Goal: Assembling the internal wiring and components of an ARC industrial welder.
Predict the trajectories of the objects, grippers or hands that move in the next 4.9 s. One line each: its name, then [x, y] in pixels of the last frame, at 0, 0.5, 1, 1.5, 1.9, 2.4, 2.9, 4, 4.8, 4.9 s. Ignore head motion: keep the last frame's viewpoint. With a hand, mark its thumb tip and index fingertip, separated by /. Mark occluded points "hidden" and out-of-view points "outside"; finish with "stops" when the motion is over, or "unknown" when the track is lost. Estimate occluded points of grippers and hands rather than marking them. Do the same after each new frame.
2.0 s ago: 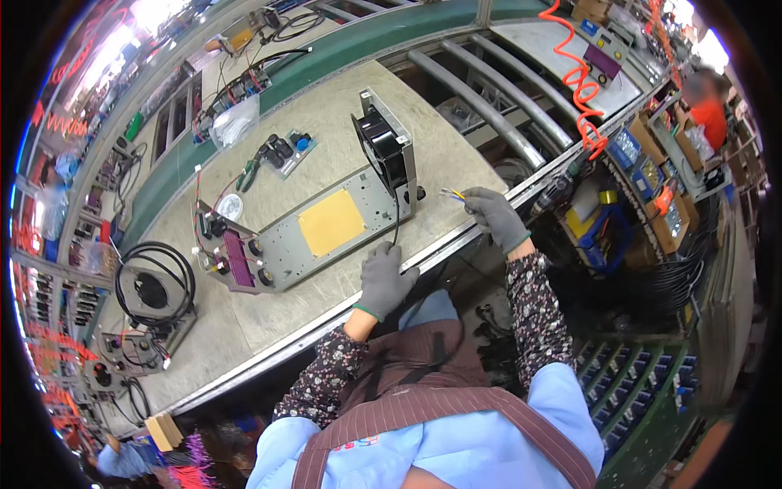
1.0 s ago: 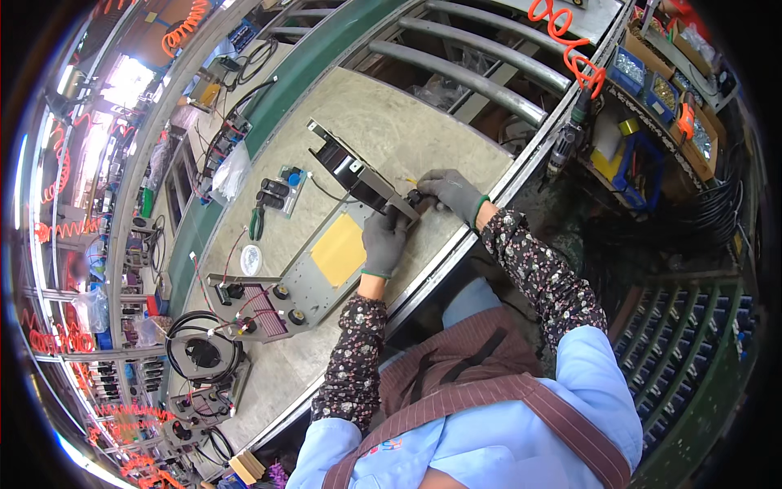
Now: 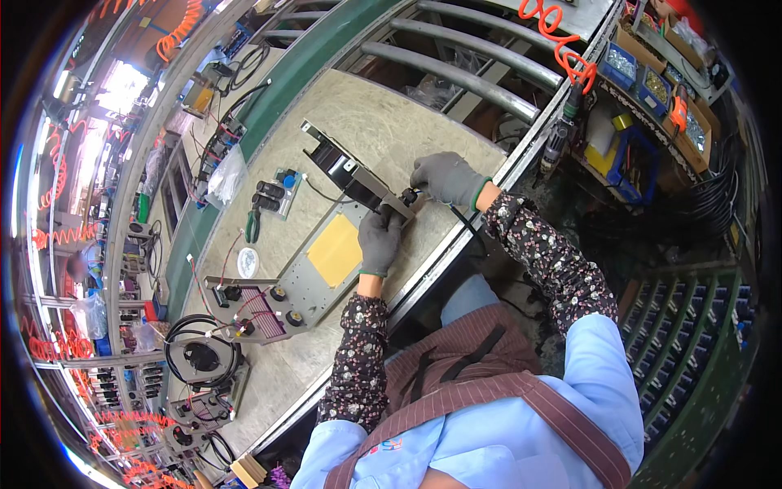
grey welder chassis with fan and purple panel: [334, 248] [334, 247] [338, 247] [332, 246] [332, 246] [332, 246] [332, 246] [332, 272] [347, 244] [347, 245]
black power cord: [463, 220] [459, 204] [504, 199] [443, 178] [299, 303] [268, 317] [284, 294] [338, 303] stops
left hand: [397, 214]/[396, 211] [403, 214]/[394, 198] [393, 209]/[395, 195] [320, 272]/[325, 278] [246, 384]/[259, 388] [230, 370]/[233, 365] [245, 336]/[243, 324] [220, 274]/[214, 260] [218, 278]/[219, 262] [217, 280]/[218, 263]
right hand: [424, 189]/[419, 185] [428, 192]/[412, 186] [582, 233]/[571, 226] [552, 157]/[545, 160] [435, 145]/[440, 132] [259, 353]/[239, 346] [262, 327]/[254, 320] [261, 268]/[270, 274] [259, 282]/[263, 279] [259, 282]/[264, 281]

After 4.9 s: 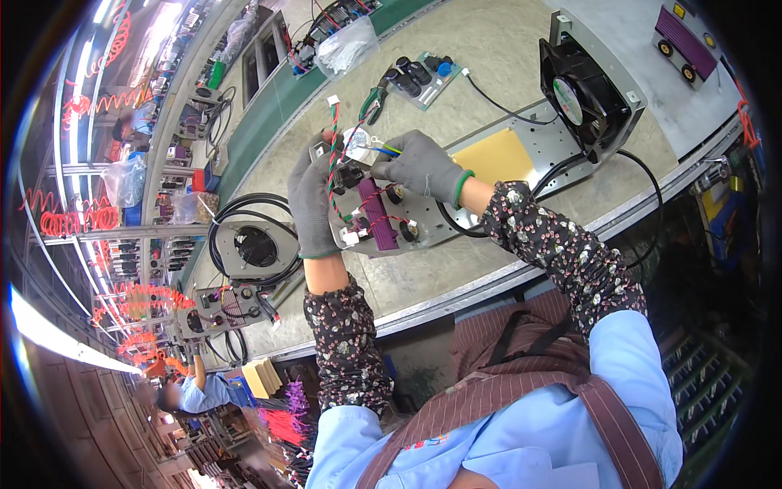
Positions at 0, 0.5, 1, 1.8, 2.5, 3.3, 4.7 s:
grey welder chassis with fan and purple panel: [491, 165] [490, 159] [497, 154] [493, 151] [489, 155] [490, 148] [500, 202]
black power cord: [468, 233] [468, 231] [470, 228] [474, 234] [473, 236] [469, 236] [615, 151]
left hand: [324, 152]/[329, 131] [329, 160]/[332, 133] [323, 159]/[325, 137] [316, 161]/[325, 143] [316, 163]/[325, 143] [311, 171]/[317, 150] [467, 189]/[467, 192]
right hand: [379, 172]/[384, 172] [370, 176]/[376, 176] [380, 123]/[380, 128] [373, 170]/[373, 159] [372, 174]/[371, 163] [359, 178]/[359, 166] [678, 234]/[680, 217]

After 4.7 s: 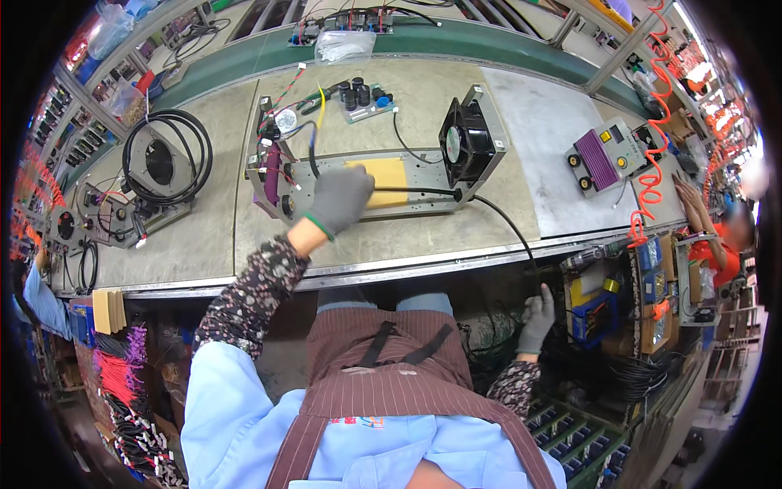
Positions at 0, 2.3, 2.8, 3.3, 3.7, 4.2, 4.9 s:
black power cord: [495, 208] [467, 212] [545, 254] [479, 248] [479, 196] [534, 224] [489, 241]
left hand: [361, 189]/[359, 192] [524, 130]/[544, 159] [551, 263]/[553, 298] [567, 166]/[568, 193] [524, 141]/[523, 173] [536, 216]/[543, 239] [484, 226]/[472, 262]
right hand: [535, 296]/[540, 284] [468, 372]/[469, 371] [567, 313]/[566, 299] [468, 365]/[470, 365] [474, 385]/[471, 392] [514, 302]/[533, 287] [467, 70]/[471, 76]

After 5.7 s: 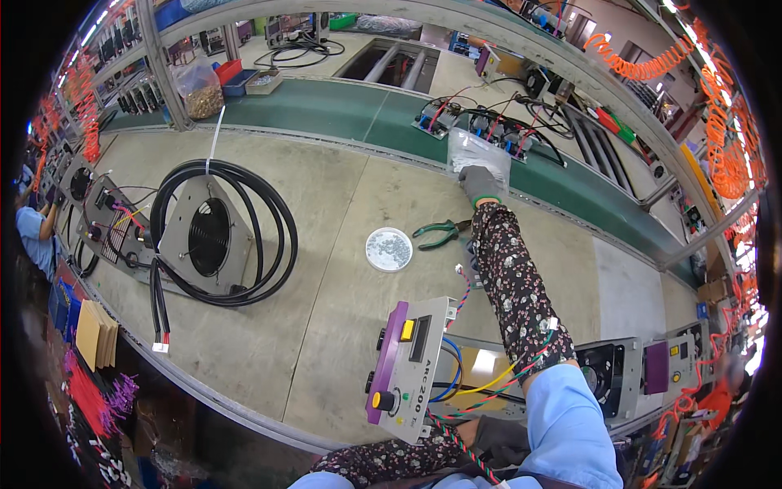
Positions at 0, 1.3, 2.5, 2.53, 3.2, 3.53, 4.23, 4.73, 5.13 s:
black power cord: [470, 391] [587, 467] [593, 483] [593, 482] [589, 465] [598, 468] [599, 475] [591, 478] [593, 484]
white zip tie: hidden [560, 478] outside outside outside outside outside [567, 485] [584, 480]
left hand: [530, 460]/[525, 464] [570, 469]/[560, 484] outside/[571, 474] outside/[572, 475] outside/[581, 487] outside/[581, 487] outside [560, 486]/[563, 485] outside
right hand: [463, 178]/[462, 177] outside outside outside outside outside outside outside/[583, 488] outside

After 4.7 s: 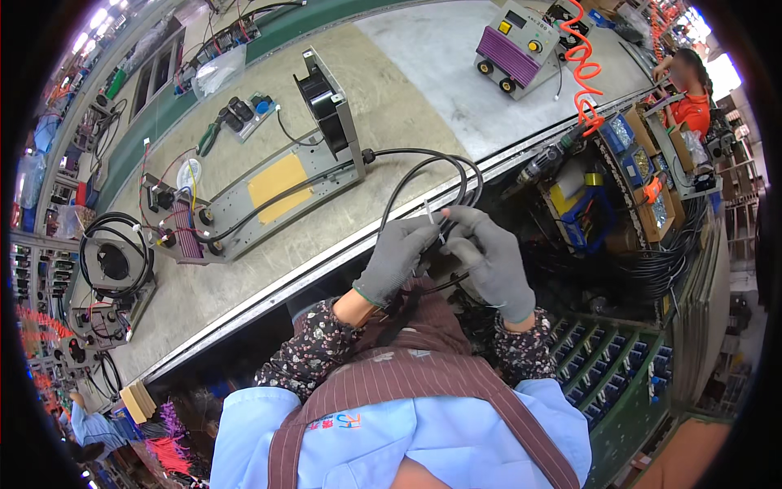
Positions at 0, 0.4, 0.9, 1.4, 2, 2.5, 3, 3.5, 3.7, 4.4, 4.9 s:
black power cord: [458, 196] [460, 200] [450, 155] [409, 65] [413, 42] [446, 97] [366, 135] stops
white zip tie: [434, 221] [424, 202] [406, 171] [351, 36] [378, 23] hidden hidden hidden hidden hidden hidden
circuit board with black capacitors: [246, 116] [246, 116] [246, 116] [246, 116] [246, 116] [246, 116] [246, 116] [252, 111] [268, 109] [271, 174] [304, 208]
left hand: [431, 228]/[449, 226] [443, 246]/[455, 248] [465, 207]/[472, 202] [401, 173]/[390, 139] [335, 251]/[339, 232] [272, 174]/[274, 165] [273, 197]/[269, 187] [270, 236]/[258, 218] [267, 226]/[251, 211] [241, 222]/[271, 203] [281, 217]/[273, 194]
right hand: [462, 235]/[455, 213] [443, 242]/[445, 243] [489, 241]/[499, 202] [430, 111]/[429, 74] [439, 58]/[428, 51] [450, 136]/[445, 136] [335, 180]/[353, 171] [223, 119]/[244, 99] [238, 113]/[255, 98] [283, 207]/[246, 176] [311, 241]/[283, 182]

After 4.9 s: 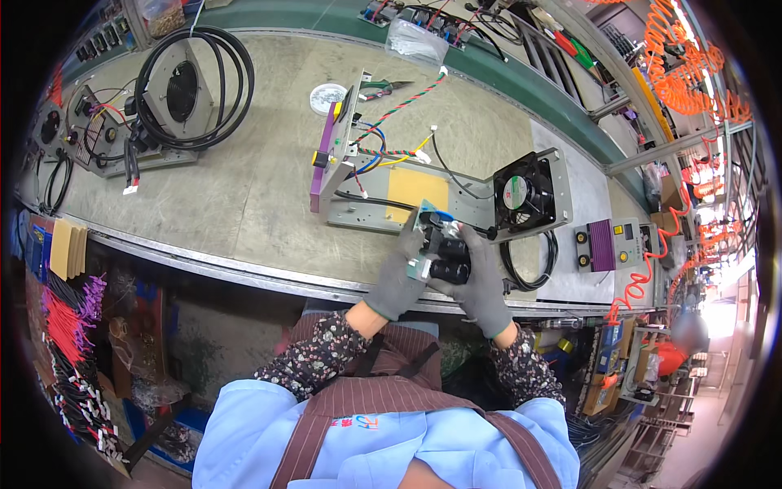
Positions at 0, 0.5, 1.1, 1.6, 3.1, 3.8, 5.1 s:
circuit board with black capacitors: [440, 249] [421, 199] [416, 203] [413, 202] [411, 206] [417, 202] [417, 201]
left hand: [429, 246]/[431, 218] [393, 183]/[388, 183] [381, 207]/[382, 190] [389, 196]/[388, 173] [381, 196]/[382, 174] [382, 208]/[387, 170] [385, 211]/[390, 169]
right hand: [431, 282]/[460, 224] [438, 216]/[431, 173] [435, 214]/[426, 173] [431, 223]/[425, 173] [446, 190]/[448, 195] [450, 217]/[450, 213] [372, 252]/[387, 222]

